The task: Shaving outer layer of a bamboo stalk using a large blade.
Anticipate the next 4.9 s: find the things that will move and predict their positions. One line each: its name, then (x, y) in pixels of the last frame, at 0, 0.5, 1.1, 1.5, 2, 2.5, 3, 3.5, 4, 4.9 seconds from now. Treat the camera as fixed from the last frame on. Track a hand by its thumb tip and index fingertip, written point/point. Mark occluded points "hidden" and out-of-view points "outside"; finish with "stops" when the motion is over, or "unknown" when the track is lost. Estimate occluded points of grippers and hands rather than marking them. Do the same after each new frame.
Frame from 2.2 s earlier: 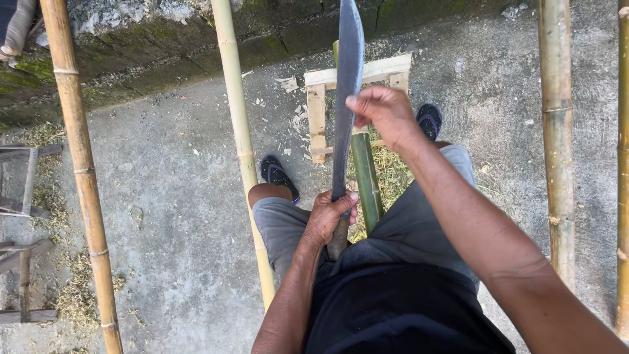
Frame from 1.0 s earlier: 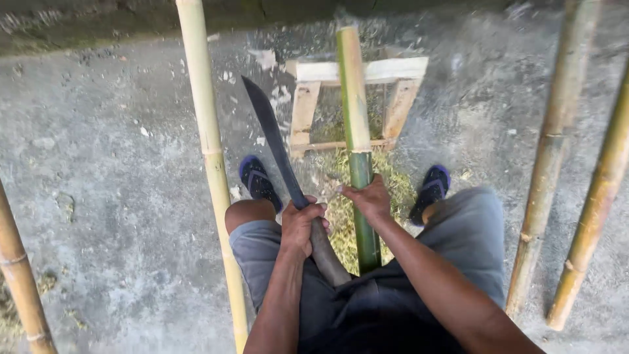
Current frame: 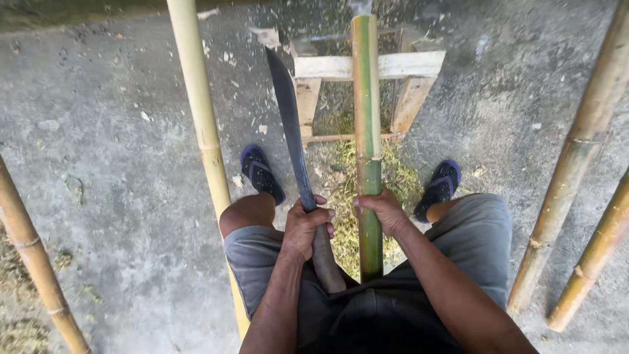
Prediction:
machete with wooden handle: (299, 169) (309, 201) (295, 212) (300, 193) (303, 189) (299, 210) (308, 205) (316, 208) (316, 212) (317, 203)
short green bamboo stalk: (369, 155) (369, 195) (378, 188) (370, 164) (367, 164) (364, 171) stops
left hand: (332, 213)/(322, 201) (324, 213)/(331, 222) (317, 228)/(318, 227) (321, 216)/(321, 216) (324, 210)/(323, 210) (320, 223)/(319, 224) (328, 228)/(327, 226) (334, 233)/(333, 229) (332, 237)/(330, 235) (332, 231)/(331, 221)
right hand: (355, 203)/(357, 194) (353, 217)/(371, 204) (360, 221)/(376, 206) (358, 213)/(375, 196) (354, 213)/(365, 196) (391, 214)/(398, 196) (471, 235)/(500, 217) (462, 222)/(481, 206) (455, 209)/(468, 197) (461, 213)/(469, 203)

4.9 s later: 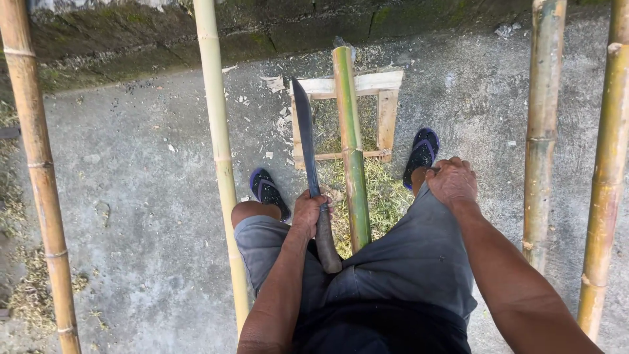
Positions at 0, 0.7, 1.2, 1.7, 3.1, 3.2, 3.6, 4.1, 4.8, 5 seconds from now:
machete with wooden handle: (312, 175) (317, 180) (319, 168) (319, 159) (320, 181) (320, 181) (322, 183) (326, 178) (319, 102) (307, 83)
left hand: (325, 198)/(324, 191) (329, 189)/(330, 185) (334, 181)/(335, 183) (337, 176)/(341, 179) (330, 189)/(331, 193) (329, 190)/(331, 193) (331, 191)/(334, 190) (331, 187)/(338, 189) (310, 108)/(306, 127) (300, 84)/(290, 103)
right hand: (431, 174)/(438, 168) (435, 179)/(443, 171) (429, 165)/(436, 159) (407, 61)/(413, 64) unknown

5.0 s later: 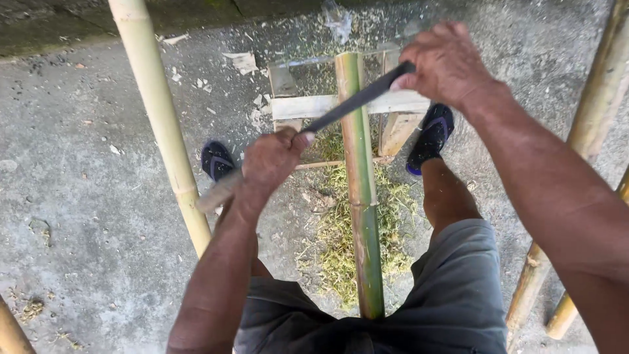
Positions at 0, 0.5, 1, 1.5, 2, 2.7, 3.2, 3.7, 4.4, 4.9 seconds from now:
machete with wooden handle: (319, 124) (318, 61) (311, 63) (307, 60) (305, 58) (309, 64) (314, 77) (308, 71) (307, 108) (307, 125)
left hand: (311, 135)/(294, 152) (308, 70)/(287, 81) (299, 70)/(265, 91) (294, 62)/(276, 76) (295, 61)/(272, 81) (301, 71)/(274, 83) (304, 82)/(278, 90) (304, 80)/(274, 94) (300, 121)/(270, 133) (303, 135)/(279, 142)
right hand: (397, 93)/(400, 70) (407, 53)/(415, 32) (404, 56)/(415, 35) (397, 58)/(410, 39) (395, 47)/(404, 40) (389, 51)/(401, 46) (393, 59)/(405, 55) (390, 66)/(400, 57) (384, 96)/(404, 81) (386, 112)/(405, 92)

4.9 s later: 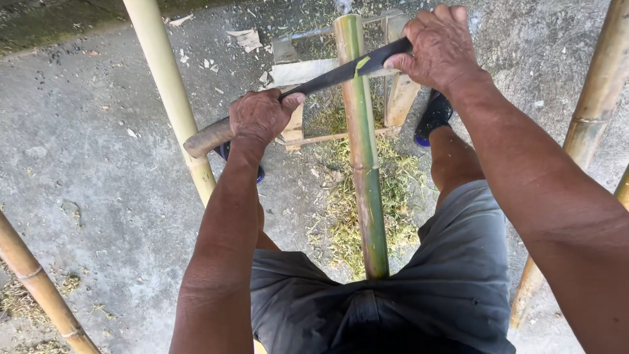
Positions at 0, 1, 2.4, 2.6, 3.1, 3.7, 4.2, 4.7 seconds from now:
machete with wooden handle: (309, 88) (313, 98) (310, 108) (294, 38) (294, 42) (310, 115) (318, 162) (297, 30)
left hand: (304, 96)/(281, 107) (308, 109)/(283, 119) (303, 115)/(282, 131) (294, 45)/(268, 64) (295, 44)/(270, 60) (307, 122)/(283, 134) (316, 169)/(296, 176) (294, 38)/(272, 52)
right hand: (389, 68)/(409, 45) (388, 82)/(415, 63) (380, 91)/(404, 77) (377, 13)/(396, 9) (377, 15)/(394, 14) (380, 98)/(402, 74) (389, 150)/(410, 128) (372, 13)/(388, 15)

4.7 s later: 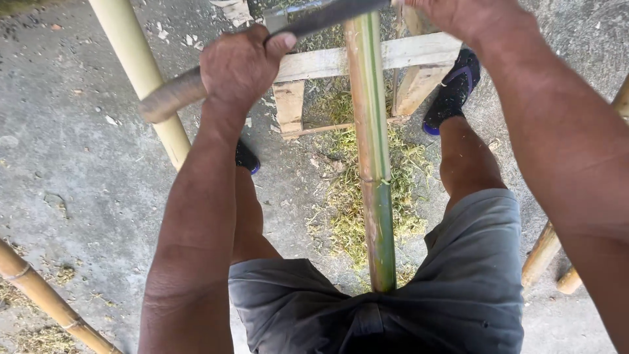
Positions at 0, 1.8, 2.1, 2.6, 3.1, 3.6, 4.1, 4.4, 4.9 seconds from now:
machete with wooden handle: (297, 29) (275, 16) (277, 15) (296, 105) (307, 171) (295, 60) (301, 91) (315, 152) (342, 154)
left hand: (294, 41)/(267, 53) (276, 23)/(254, 35) (278, 25)/(256, 39) (291, 115)/(272, 123) (300, 181)/(282, 183) (282, 74)/(261, 81) (291, 102)/(271, 118) (303, 164)/(283, 166) (321, 162)/(300, 164)
right hand: (390, 9)/(407, 9) outside outside (370, 77)/(406, 56) (376, 162)/(404, 148) (379, 30)/(407, 14) (379, 64)/(401, 39) (384, 139)/(409, 113) (568, 151)/(613, 132)

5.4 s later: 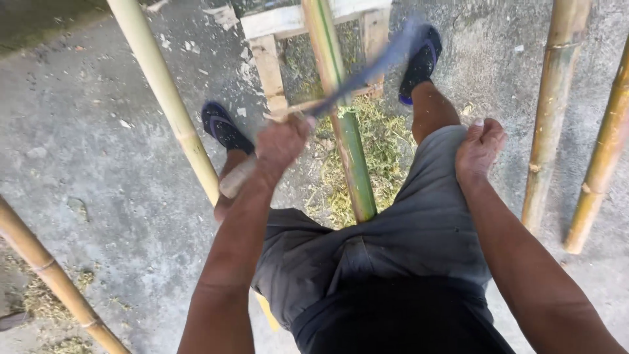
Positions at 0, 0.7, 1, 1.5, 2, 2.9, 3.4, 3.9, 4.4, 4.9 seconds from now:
machete with wooden handle: (317, 110) (337, 117) (326, 111) (330, 124) (329, 126) (328, 154) (271, 223) (273, 218) (274, 224) (267, 217)
left hand: (300, 111)/(287, 131) (328, 133)/(310, 135) (320, 107)/(300, 119) (320, 119)/(302, 126) (321, 123)/(302, 145) (328, 161)/(310, 163) (284, 229)/(281, 242) (282, 231)/(281, 238) (283, 229)/(284, 234) (270, 223)/(277, 235)
right hand: (477, 123)/(489, 122) (490, 122)/(491, 125) (484, 121)/(490, 122) (483, 124)/(489, 124) (481, 124)/(489, 123) (474, 126)/(485, 121) (476, 160)/(475, 153) (418, 194)/(416, 183) (389, 208)/(391, 187) (393, 185)/(395, 167)

